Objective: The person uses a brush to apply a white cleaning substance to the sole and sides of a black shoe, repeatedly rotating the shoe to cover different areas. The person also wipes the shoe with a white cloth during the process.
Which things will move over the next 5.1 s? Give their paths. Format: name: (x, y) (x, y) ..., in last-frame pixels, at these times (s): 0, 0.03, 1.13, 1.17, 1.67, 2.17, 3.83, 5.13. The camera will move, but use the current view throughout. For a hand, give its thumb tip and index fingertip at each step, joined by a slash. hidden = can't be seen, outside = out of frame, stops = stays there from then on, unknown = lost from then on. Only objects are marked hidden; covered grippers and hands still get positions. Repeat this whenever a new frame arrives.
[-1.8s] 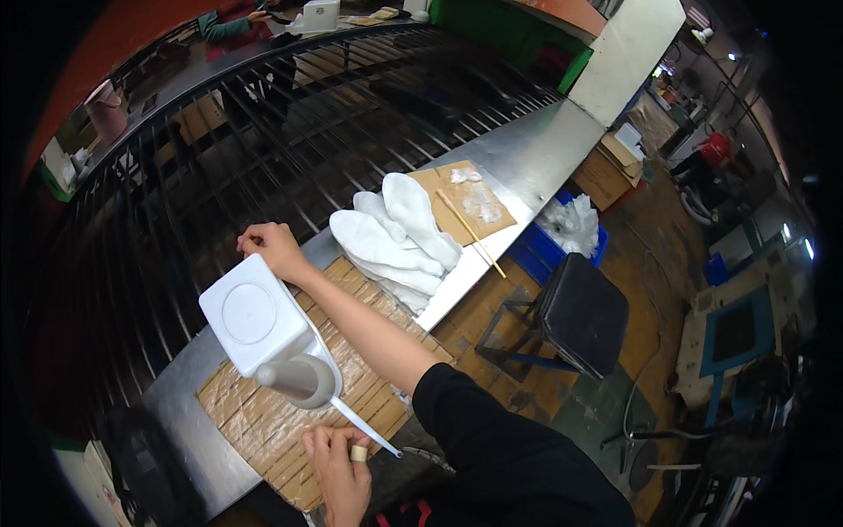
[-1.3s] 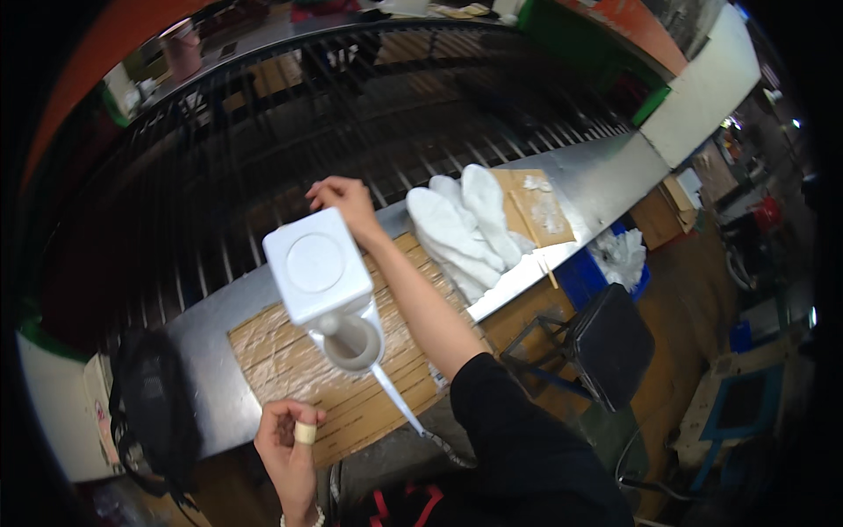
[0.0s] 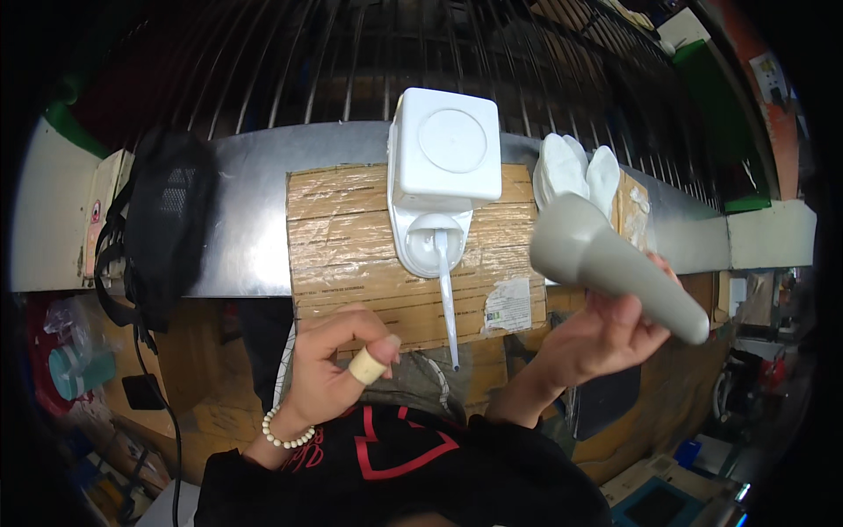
grey cone-shaped stopper: (613, 263) (614, 272) (700, 254) (711, 262) (667, 231) stops
white plastic glue dispenser: (441, 174) (441, 174) (441, 174) (441, 174) (441, 174) (441, 174) (441, 174) (484, 178)
pale blue toothbrush: (447, 300) (447, 300) (447, 300) (447, 300) (447, 300) (447, 300) (447, 300) (491, 292)
pale yellow block: hidden hidden hidden hidden hidden (573, 46) hidden (456, 115)
left hand: (398, 348)/(397, 349) (397, 340)/(399, 341) (409, 337)/(400, 277) (401, 331)/(392, 274) (348, 244)/(308, 83) (525, 49)/outside unknown
right hand: (597, 283)/(644, 253) (612, 302)/(652, 269) (676, 289)/(712, 283) (686, 282)/(720, 280) (667, 224)/(678, 230) (770, 259)/(777, 259) unknown

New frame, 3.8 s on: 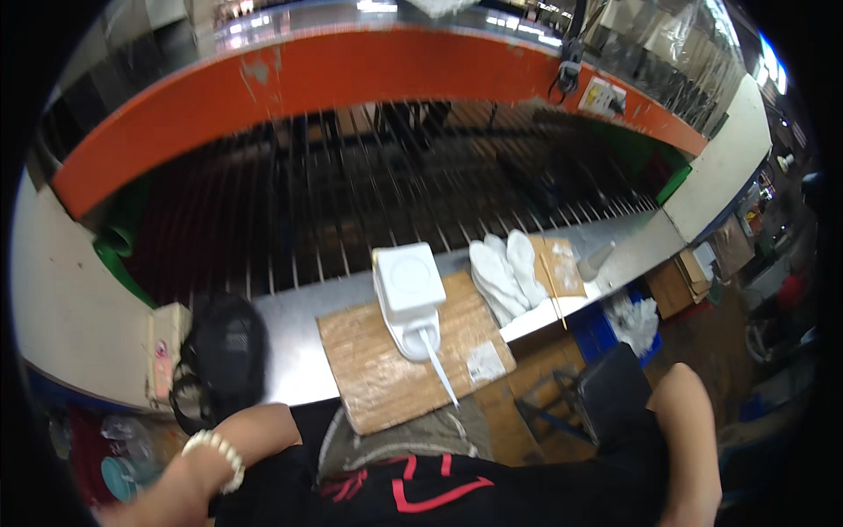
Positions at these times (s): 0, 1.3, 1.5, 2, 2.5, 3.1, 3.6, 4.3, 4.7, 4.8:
white plastic glue dispenser: (410, 295) (438, 288) (449, 285) (438, 284) (442, 284) (435, 275) (445, 285) stops
pale blue toothbrush: (439, 368) (470, 358) (482, 355) (462, 358) (459, 365) (443, 363) (449, 367) stops
black shoe on a teal last: (524, 179) (524, 179) (524, 179) (524, 179) (524, 179) (524, 179) (524, 179) (525, 177) (495, 205) (439, 252)
right hand: (519, 489)/(506, 508) (453, 309)/(434, 251) (460, 307)/(439, 250) (447, 306)/(435, 248) (446, 308)/(439, 249) (438, 303)/(435, 244) (524, 209)/(538, 178) (534, 177)/(548, 172) (550, 242)/(562, 191) (528, 304)/(527, 246)

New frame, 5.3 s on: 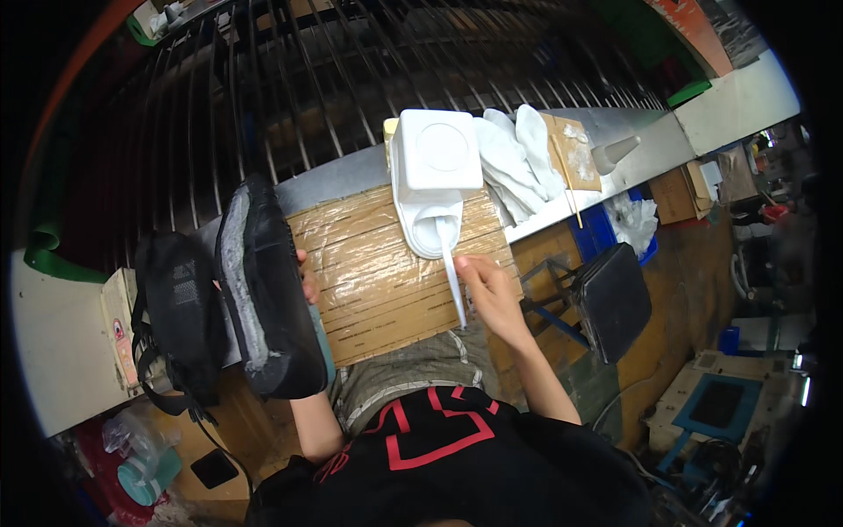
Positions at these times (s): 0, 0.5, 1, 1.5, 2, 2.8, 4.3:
pale blue toothbrush: (452, 274) (477, 253) (467, 257) (458, 250) (483, 243) (482, 240) (473, 258)
black shoe on a teal last: (270, 290) (293, 288) (292, 292) (294, 294) (292, 296) (291, 297) (295, 286)
left hand: (257, 275)/(300, 251) (225, 294)/(298, 243) (223, 302)/(296, 246) (223, 302)/(295, 245) (224, 310)/(296, 252) (225, 316)/(298, 256) (222, 301)/(298, 235)
right hand: (456, 267)/(454, 270) (499, 265)/(495, 259) (492, 265)/(483, 249) (488, 259)/(475, 243) (506, 256)/(498, 239) (502, 256)/(496, 243) (484, 267)/(481, 253)

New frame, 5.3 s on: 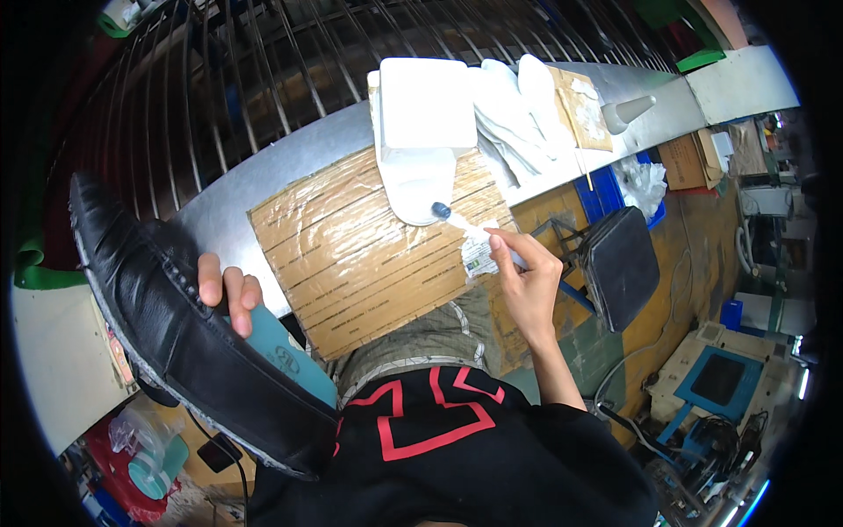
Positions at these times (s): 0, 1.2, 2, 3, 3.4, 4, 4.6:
pale blue toothbrush: (479, 236) (351, 189) (357, 282) (469, 208) (471, 207) (499, 201) (333, 334)
black shoe on a teal last: (200, 343) (314, 268) (277, 275) hidden hidden (281, 279) (257, 276)
left hand: (189, 332)/(183, 274) (216, 310)/(267, 232) (197, 313)/(244, 233) unknown
right hand: (494, 238)/(493, 230) (407, 189)/(375, 152) (377, 254)/(342, 240) (486, 214)/(484, 202) (485, 219)/(488, 206) (512, 206)/(512, 200) (350, 310)/(309, 292)

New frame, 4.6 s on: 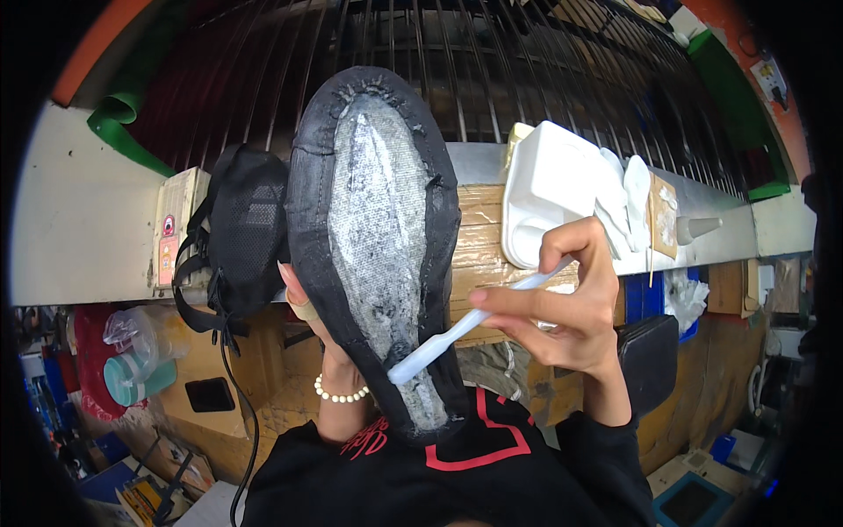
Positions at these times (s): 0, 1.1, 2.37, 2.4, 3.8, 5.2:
pale blue toothbrush: (477, 316) (510, 229) (567, 259) (568, 258) (577, 267) (525, 218)
black shoe on a teal last: (377, 248) (401, 240) (302, 292) (308, 293) (244, 316) (416, 240)
left hand: (276, 265)/(374, 213) (318, 282)/(370, 210) (244, 303)/(354, 203) (246, 304)/(351, 200) (229, 288)/(274, 233) (444, 424)/(447, 284)
right hand: (489, 304)/(485, 273) (532, 235)/(539, 215) (567, 269)/(579, 265) (565, 269)/(579, 265) (582, 278)/(591, 275) (501, 259)/(553, 192)

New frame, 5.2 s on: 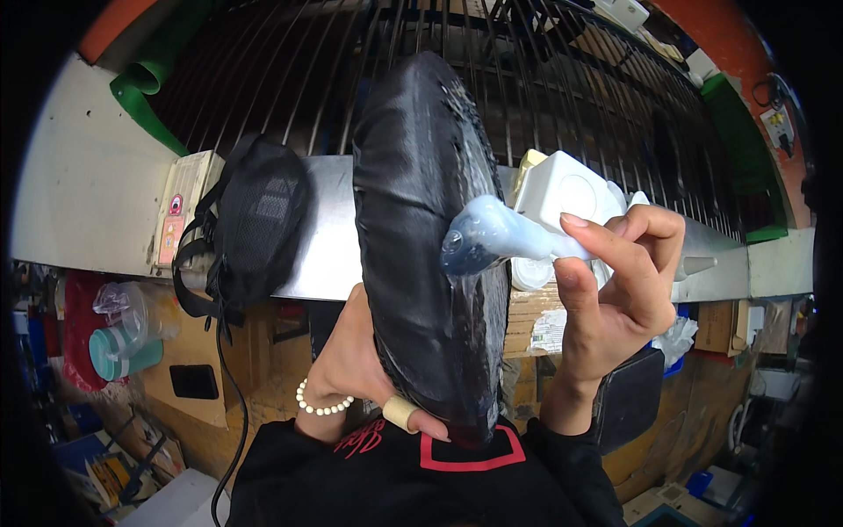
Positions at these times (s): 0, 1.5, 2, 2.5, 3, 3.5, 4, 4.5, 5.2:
pale blue toothbrush: (540, 241) (576, 265) (563, 315) (554, 337) (547, 346) (540, 315) (540, 360) (577, 281) (587, 319)
black shoe on a teal last: (429, 250) (452, 272) (442, 259) (432, 263) (412, 278) (418, 289) (400, 289) (328, 303) (373, 270)
left hand: (437, 432)/(454, 296) (438, 451)/(469, 337) (432, 451)/(467, 317) (424, 455)/(447, 290) (387, 455)/(414, 266) (385, 396)/(418, 261) (277, 346)/(343, 252) (217, 295)/(279, 195) (271, 267)/(317, 203)
right hand: (513, 276)/(568, 219) (554, 276)/(593, 214) (540, 331)/(575, 243) (536, 360)/(564, 269) (523, 350)/(555, 291) (527, 324)/(552, 247) (523, 367)/(542, 306) (579, 293)/(594, 283) (594, 315)/(582, 296)

